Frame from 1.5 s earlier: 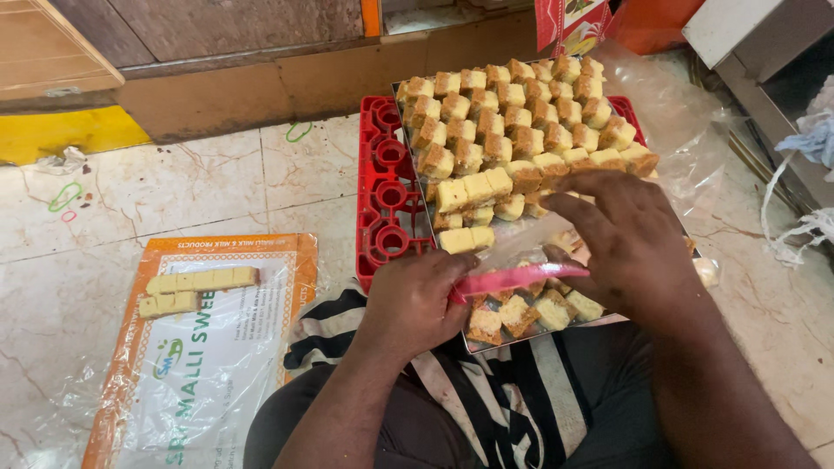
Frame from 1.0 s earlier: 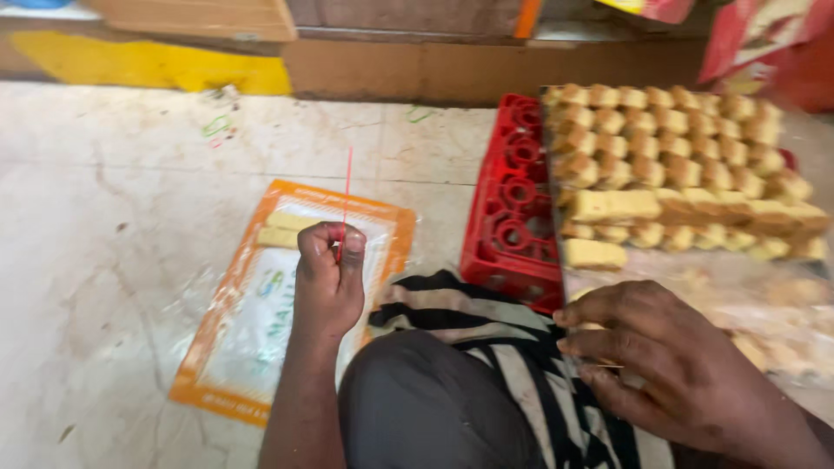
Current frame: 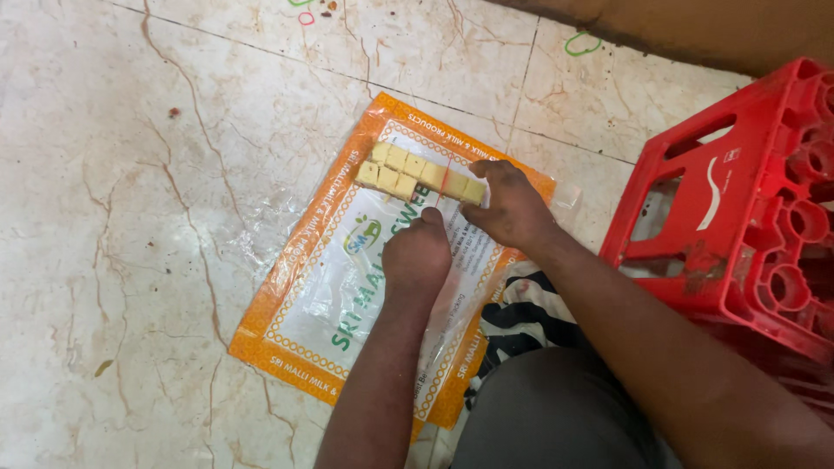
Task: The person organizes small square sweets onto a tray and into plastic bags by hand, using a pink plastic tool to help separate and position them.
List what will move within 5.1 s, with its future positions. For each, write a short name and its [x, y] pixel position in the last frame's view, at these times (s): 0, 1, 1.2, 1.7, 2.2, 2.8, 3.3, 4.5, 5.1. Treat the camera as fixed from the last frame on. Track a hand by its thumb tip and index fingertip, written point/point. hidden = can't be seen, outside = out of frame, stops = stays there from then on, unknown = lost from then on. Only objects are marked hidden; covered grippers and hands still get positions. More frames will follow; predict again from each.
pink plastic knife: [443, 185] [438, 195] [455, 208] outside [782, 247] [663, 190] [362, 223] [394, 160] [382, 174]
block of yellow sweets: [465, 189] [542, 192] [794, 418] outside outside outside outside hidden hidden
left hand: [434, 231]/[427, 229] [423, 229]/[420, 230] [432, 241]/[424, 229] [781, 289]/[774, 262] [731, 290]/[727, 258] [635, 254]/[615, 227] [358, 264]/[351, 256] [394, 191]/[387, 184] [378, 215]/[368, 202]
right hand: [465, 209]/[477, 167] [564, 194]/[556, 174] outside outside outside outside [661, 384]/[674, 303] [419, 160]/[413, 119] [426, 180]/[427, 144]

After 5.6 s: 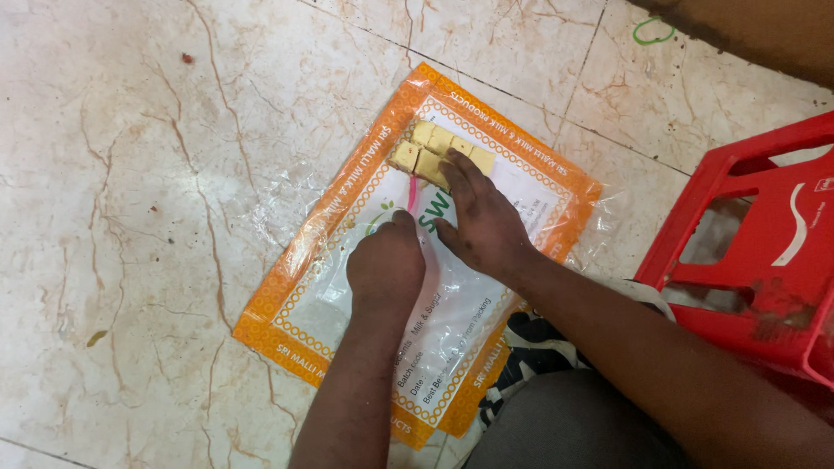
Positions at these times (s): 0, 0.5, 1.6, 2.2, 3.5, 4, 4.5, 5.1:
pink plastic knife: [413, 193] [365, 214] [356, 219] [357, 222] [360, 218] [325, 195] [501, 193] outside
block of yellow sweets: [433, 168] [422, 201] [448, 251] hidden hidden [537, 307] outside outside
left hand: [406, 236]/[402, 232] [372, 254]/[370, 245] [363, 258]/[359, 249] [364, 258]/[361, 250] [368, 255]/[363, 248] [348, 241]/[345, 240] [486, 254]/[468, 238] [825, 401]/[774, 355]
right hand: [437, 225]/[448, 164] [420, 232]/[420, 178] [448, 250]/[451, 221] [469, 272]/[429, 250] [462, 257]/[415, 229] [522, 350]/[533, 241] outside outside

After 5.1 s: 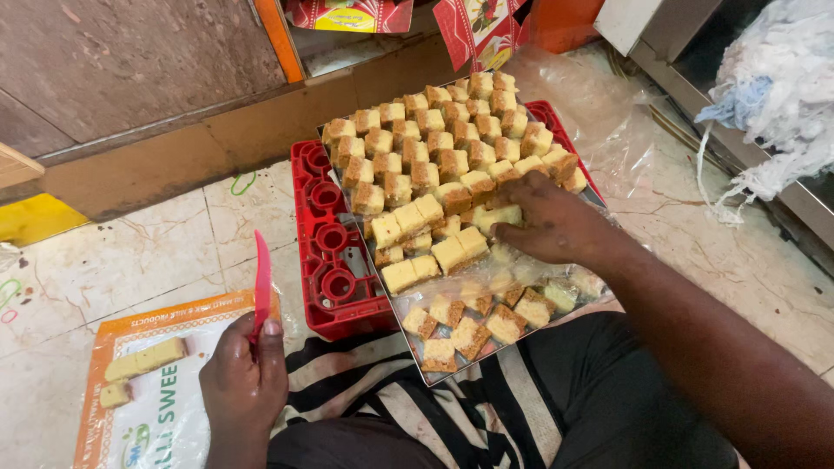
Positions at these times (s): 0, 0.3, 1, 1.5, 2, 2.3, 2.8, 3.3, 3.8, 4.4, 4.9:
pink plastic knife: [262, 287] [268, 294] [504, 219] [504, 231] [544, 318] [542, 329] [483, 269] [408, 237] [540, 311] [510, 247] [510, 246]
block of yellow sweets: [496, 218] [504, 227] [504, 227] [504, 227] [504, 227] [504, 227] [504, 240] [503, 232] stops
clear plastic sheet: [502, 274] [502, 274] [538, 231] [514, 231] [542, 256] [503, 283] [503, 283] [503, 283] [552, 261] [538, 260] [535, 260]
left hand: [273, 321]/[259, 319] [279, 321]/[266, 319] [462, 253]/[459, 244] [458, 258]/[455, 240] [482, 310]/[490, 304] [488, 349]/[481, 323] [432, 290]/[428, 268] [373, 261]/[361, 243] [502, 329]/[489, 293] [465, 273]/[459, 260] [461, 270]/[457, 260]
right hand: [501, 232]/[504, 199] [552, 271]/[542, 218] [536, 270]/[549, 252] [507, 270]/[526, 252] [571, 307]/[577, 277] [564, 239]/[556, 214] [509, 259]/[495, 218] [548, 236]/[546, 202] [607, 246]/[613, 233] [554, 252]/[551, 222] [564, 247]/[554, 219]

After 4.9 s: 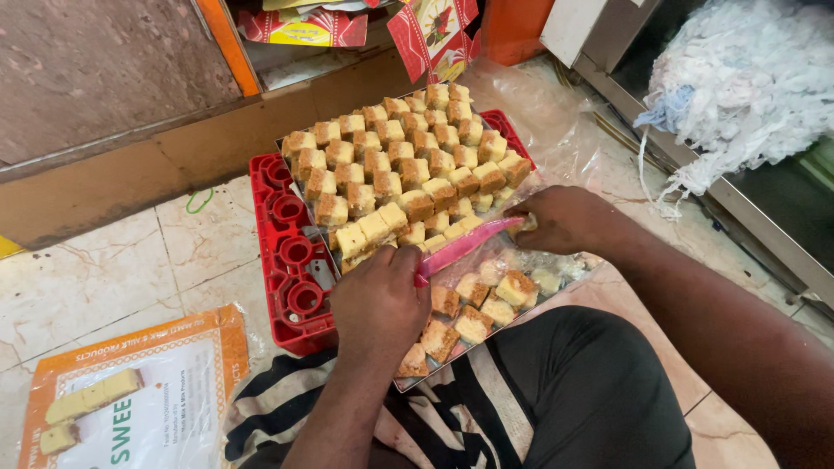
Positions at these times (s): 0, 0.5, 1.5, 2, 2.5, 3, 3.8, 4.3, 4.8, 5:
pink plastic knife: [464, 245] [468, 255] [223, 241] outside [109, 416] [114, 410] [136, 404] [230, 295] [250, 303] [246, 303]
block of yellow sweets: [117, 386] [117, 386] [117, 386] [117, 386] [117, 386] [129, 381] [175, 437] [511, 208] stops
clear plastic sheet: [493, 258] [511, 248] [476, 264] stops
left hand: [419, 271]/[414, 262] [425, 284]/[423, 273] [238, 290]/[175, 279] outside [129, 448]/[128, 448] [128, 441]/[127, 442] [145, 437]/[137, 430] [216, 337]/[206, 324] [242, 344]/[229, 335] [238, 346]/[225, 337]
right hand: [519, 243]/[509, 217] [451, 344]/[443, 300] [424, 271]/[421, 238] [143, 454]/[123, 415] [134, 418]/[136, 386] [136, 397]/[121, 378] [194, 467]/[163, 392] [513, 225]/[494, 193] [518, 237]/[509, 180] [525, 238]/[518, 182]

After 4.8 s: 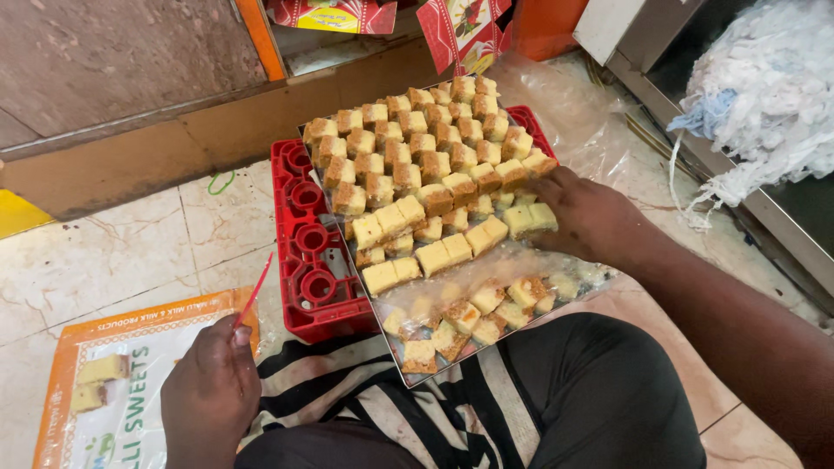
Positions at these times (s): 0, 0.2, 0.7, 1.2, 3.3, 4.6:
pink plastic knife: [255, 292] [251, 291] [126, 318] [74, 465] [105, 297] [191, 279]
block of yellow sweets: [103, 369] [103, 369] [103, 369] [103, 369] [571, 183] [542, 193]
left hand: [244, 333]/[232, 322] [240, 335]/[228, 324] [143, 361]/[132, 351] outside [142, 318]/[126, 315] [205, 315]/[190, 311]
right hand: [533, 244]/[528, 185] [540, 246]/[537, 188] [524, 232]/[537, 200] [224, 353]/[230, 303] [564, 204]/[556, 168] [558, 197]/[552, 180]

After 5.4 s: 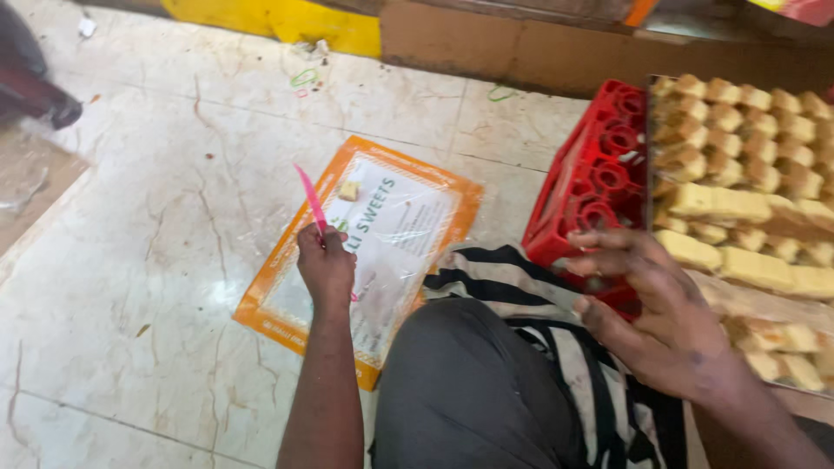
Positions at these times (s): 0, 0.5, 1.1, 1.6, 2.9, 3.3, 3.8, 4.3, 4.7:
pink plastic knife: [313, 205] [316, 247] [312, 255] [310, 253] [364, 243] [368, 255] [386, 201] [502, 195] [354, 221]
small yellow sweet cube: [348, 190] [348, 190] [386, 152] [495, 210] [387, 163] [469, 133] [751, 245] [712, 225] [712, 225]
left hand: [331, 230]/[330, 229] [312, 269]/[304, 261] [309, 277]/[300, 270] [306, 274]/[300, 267] [347, 266]/[344, 251] [348, 278]/[346, 270] [367, 226]/[362, 227] [480, 216]/[474, 210] [367, 243]/[350, 238]
right hand: [581, 306]/[577, 268] [372, 203]/[373, 178] [380, 148]/[382, 145] [498, 193]/[495, 171] [381, 166]/[377, 149] [457, 134]/[459, 111] [741, 262]/[749, 222] outside [792, 298]/[778, 298]

